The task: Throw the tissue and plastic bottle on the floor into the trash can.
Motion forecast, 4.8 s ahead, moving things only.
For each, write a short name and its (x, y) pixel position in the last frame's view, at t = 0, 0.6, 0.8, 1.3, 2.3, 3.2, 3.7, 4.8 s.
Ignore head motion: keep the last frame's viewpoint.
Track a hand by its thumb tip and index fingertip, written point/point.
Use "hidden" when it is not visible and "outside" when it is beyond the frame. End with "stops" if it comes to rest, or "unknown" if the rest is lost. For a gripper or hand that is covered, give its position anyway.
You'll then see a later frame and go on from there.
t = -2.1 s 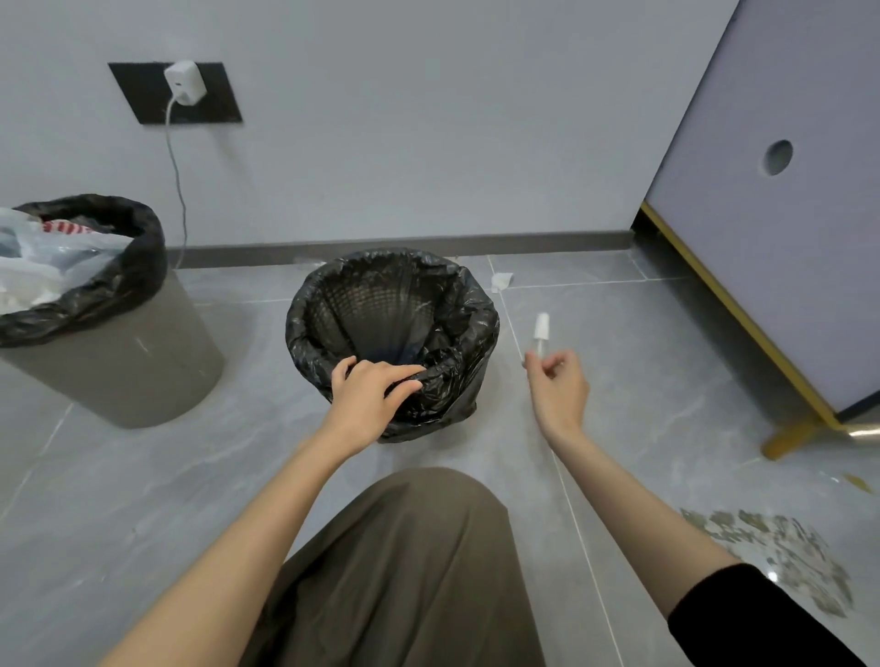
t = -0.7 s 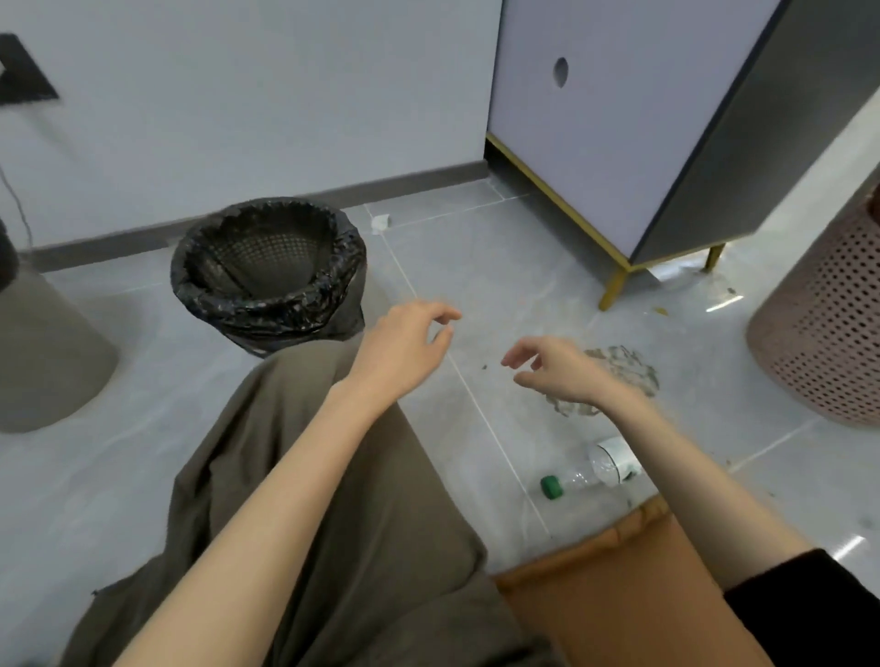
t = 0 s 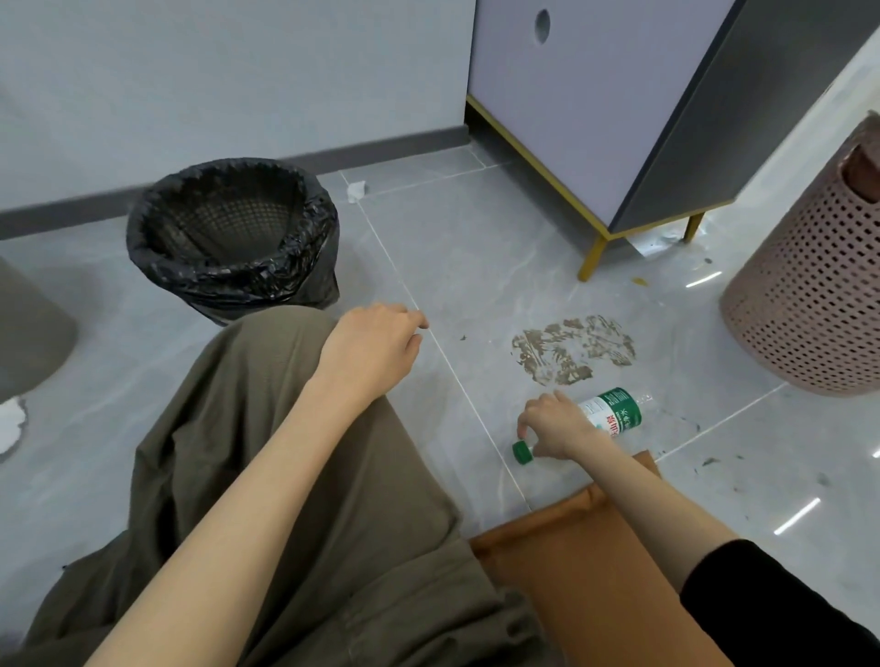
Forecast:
water bottle with green cap: (588, 421) (469, 326) (388, 234) (182, 180) (264, 257) stops
large white tissue: (8, 424) (8, 424) (8, 424) (8, 424) (8, 424) outside outside outside
left hand: (419, 321)/(427, 311) (356, 258)/(371, 242) (254, 219)/(270, 203) (103, 239)/(120, 220) outside outside outside outside
right hand: (536, 441)/(521, 430) (434, 311)/(437, 289) (356, 206)/(361, 186) (156, 172)/(148, 145) outside outside outside outside

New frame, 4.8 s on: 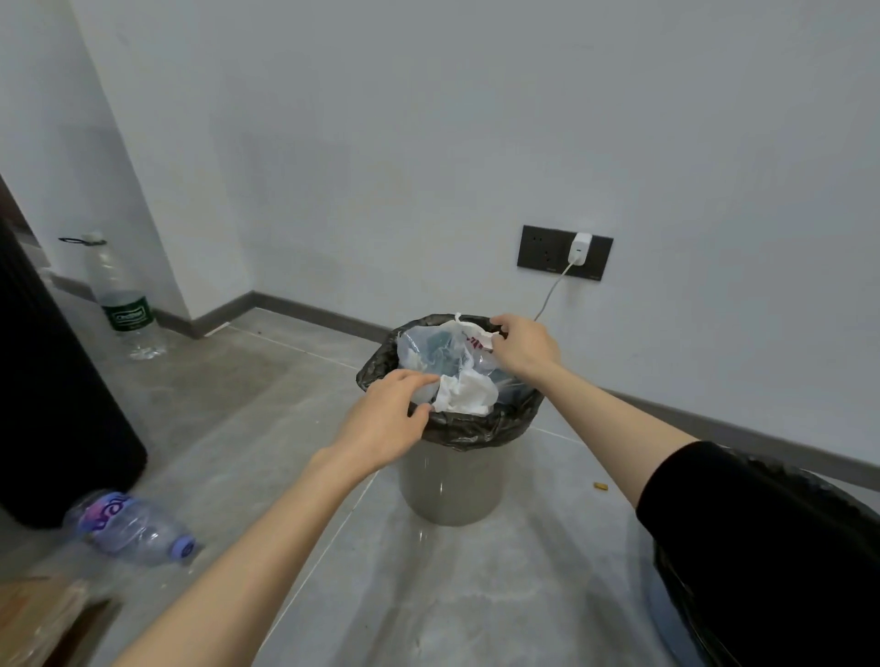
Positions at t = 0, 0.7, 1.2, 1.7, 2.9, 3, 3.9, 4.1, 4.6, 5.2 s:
water bottle with purple cap: (133, 528) (133, 528) (133, 528) (139, 524) (287, 520) (335, 535) (835, 498) (765, 533) (356, 536) (356, 536)
blue mesh trash can with black liner: (743, 564) (743, 564) (743, 564) (743, 564) (743, 564) (743, 564) (743, 564) (743, 564) (759, 585) (690, 585)
left hand: (426, 400)/(438, 372) (317, 471)/(336, 437) (104, 606)/(132, 565) (165, 585)/(170, 540) (246, 550)/(236, 513) (295, 578)/(284, 536) (718, 527)/(699, 492) (757, 590)/(698, 538) (771, 597)/(721, 564) (655, 621)/(658, 587)
right hand: (497, 337)/(491, 320) (411, 469)/(384, 448) (236, 587)/(214, 566) (259, 568)/(242, 551) (320, 600)/(314, 528) (339, 645)/(337, 536) (861, 535)/outside (803, 574)/(837, 517) (862, 593)/(855, 567) (814, 644)/(771, 616)

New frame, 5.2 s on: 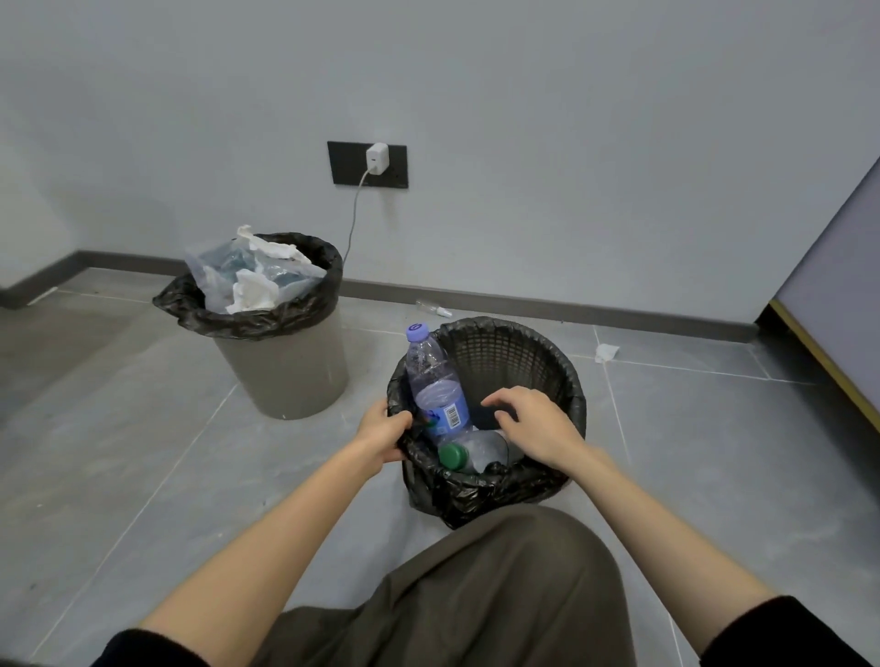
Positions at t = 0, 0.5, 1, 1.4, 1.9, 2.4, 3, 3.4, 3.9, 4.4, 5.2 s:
small clear spray bottle with white cap: (435, 308) (435, 308) (435, 308) (435, 308) (435, 308) (435, 308) (435, 308) (430, 314) (428, 333) (471, 338) (491, 340)
blue mesh trash can with black liner: (487, 417) (318, 440) (243, 445) (249, 444) (241, 437) stops
left hand: (407, 426)/(413, 405) (209, 482)/(216, 458) (122, 497)/(129, 473) (112, 448)/(87, 420) (322, 342)/(318, 321) (407, 345)/(411, 338) (405, 353)/(405, 355) (407, 351)/(401, 353) (416, 351)/(398, 318) (463, 349)/(462, 336) (489, 353)/(485, 344)
right hand: (498, 411)/(481, 403) (319, 462)/(318, 455) (249, 473)/(234, 468) (293, 423)/(275, 414) (434, 356)/(421, 350) (464, 339)/(460, 332) (442, 326)/(443, 309) (443, 320)/(443, 315) (440, 335)/(438, 335) (500, 324)/(498, 321) (588, 364)/(598, 354)

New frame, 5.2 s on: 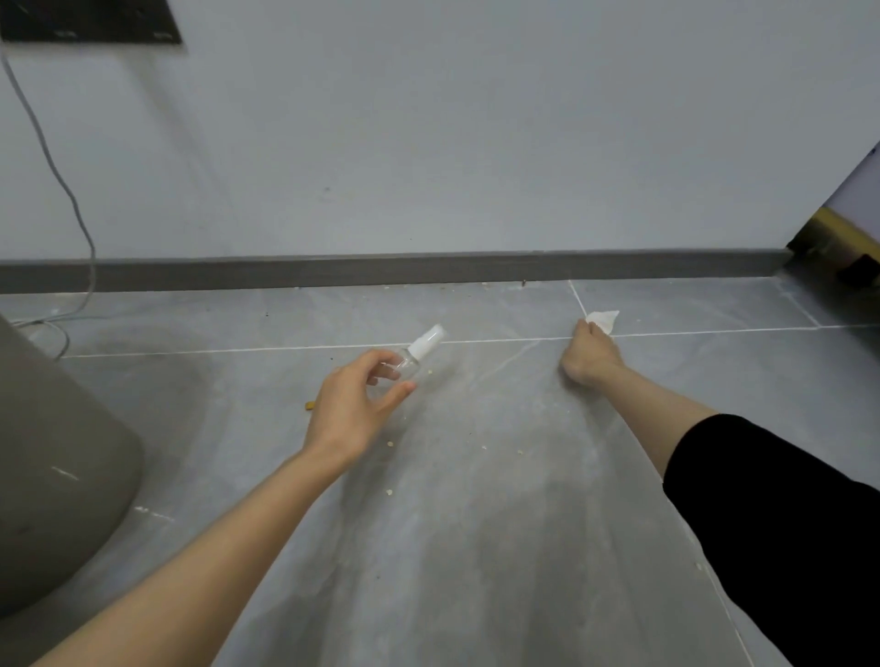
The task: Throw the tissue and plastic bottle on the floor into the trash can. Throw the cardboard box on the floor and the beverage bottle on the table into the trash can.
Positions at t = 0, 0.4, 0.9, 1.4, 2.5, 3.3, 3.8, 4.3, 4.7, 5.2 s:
small clear spray bottle with white cap: (414, 353) (404, 355) (136, 290) hidden hidden hidden hidden hidden hidden hidden
small white tissue scrap: (602, 322) (598, 344) (409, 369) outside outside stops
left hand: (413, 381)/(403, 362) (404, 386)/(393, 365) (175, 369)/(121, 326) unknown
right hand: (575, 350)/(584, 328) (574, 373)/(566, 357) (411, 362)/(414, 346) unknown

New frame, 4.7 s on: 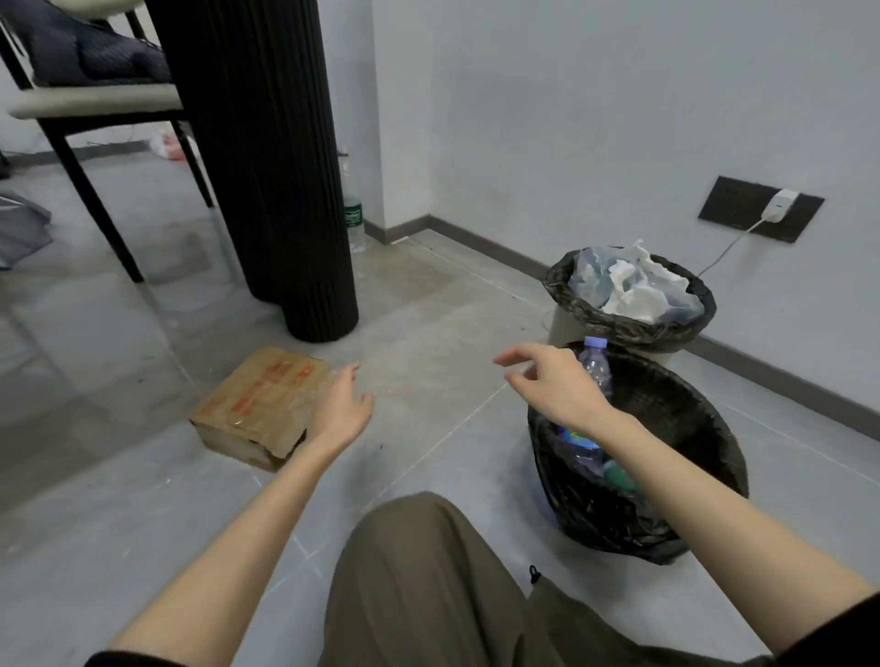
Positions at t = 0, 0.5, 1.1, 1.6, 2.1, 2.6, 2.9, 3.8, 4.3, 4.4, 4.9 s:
brown cardboard box: (264, 404) (264, 404) (281, 402) (401, 342) (595, 273) (686, 348) (674, 376) (687, 403) (788, 410) stops
left hand: (368, 393)/(357, 363) (298, 449)/(292, 401) (273, 418)/(273, 384) (338, 353)/(352, 310) (530, 279)/(548, 271) (625, 312)/(633, 341) (679, 430)/(613, 329) (657, 443)/(569, 363) (601, 313)/(554, 272) (583, 278)/(547, 240) outside
right hand: (511, 377)/(493, 364) (418, 384)/(405, 376) (426, 384)/(411, 376) (475, 356)/(481, 318) (648, 287)/(695, 262) (704, 386)/(749, 349) (669, 412)/(719, 381) (691, 408)/(690, 353) (692, 304)/(680, 274) (683, 267)/(671, 236) outside

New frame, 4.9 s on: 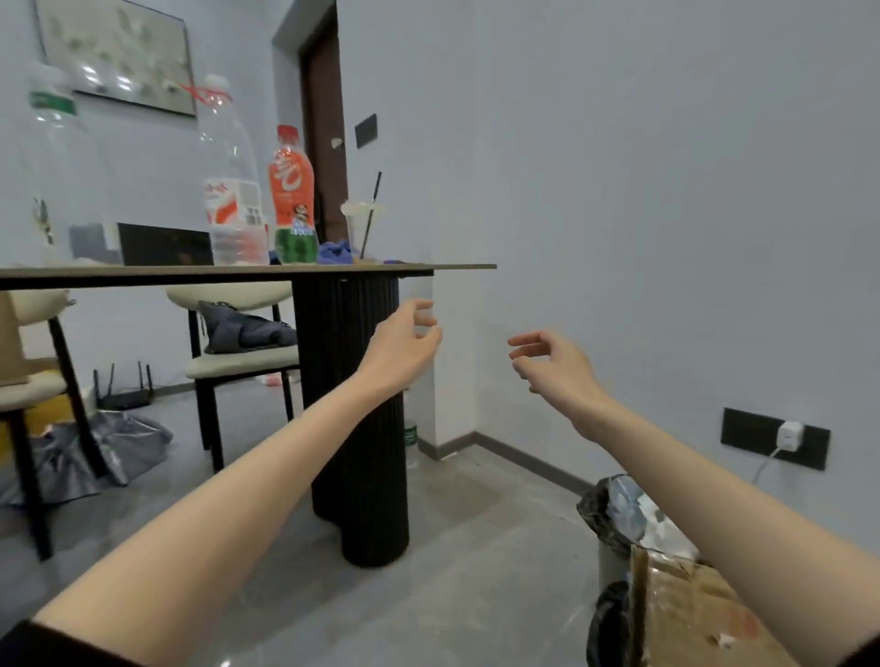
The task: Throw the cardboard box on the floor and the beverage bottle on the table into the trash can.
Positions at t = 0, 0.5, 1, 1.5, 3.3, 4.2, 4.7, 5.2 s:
red and green watermelon drink bottle: (293, 197) (293, 197) (294, 200) (318, 186) (326, 240) (408, 261) (543, 322) (750, 505)
large clear bottle with red handle: (230, 176) (230, 176) (230, 176) (230, 176) (239, 182) (286, 131) (450, 215) (621, 407)
left hand: (439, 322)/(431, 298) (299, 207)/(280, 195) (322, 237)/(298, 229) (336, 235)/(311, 220) (270, 229)/(232, 213) (341, 200)/(299, 193) (496, 303)/(439, 264) (659, 516)/(594, 449)
right hand: (519, 359)/(508, 342) (412, 277)/(401, 264) (390, 258)/(383, 245) (363, 221)/(371, 217) (308, 232)/(314, 243) (388, 256)/(396, 262) (526, 322)/(557, 295) (722, 514)/(765, 461)

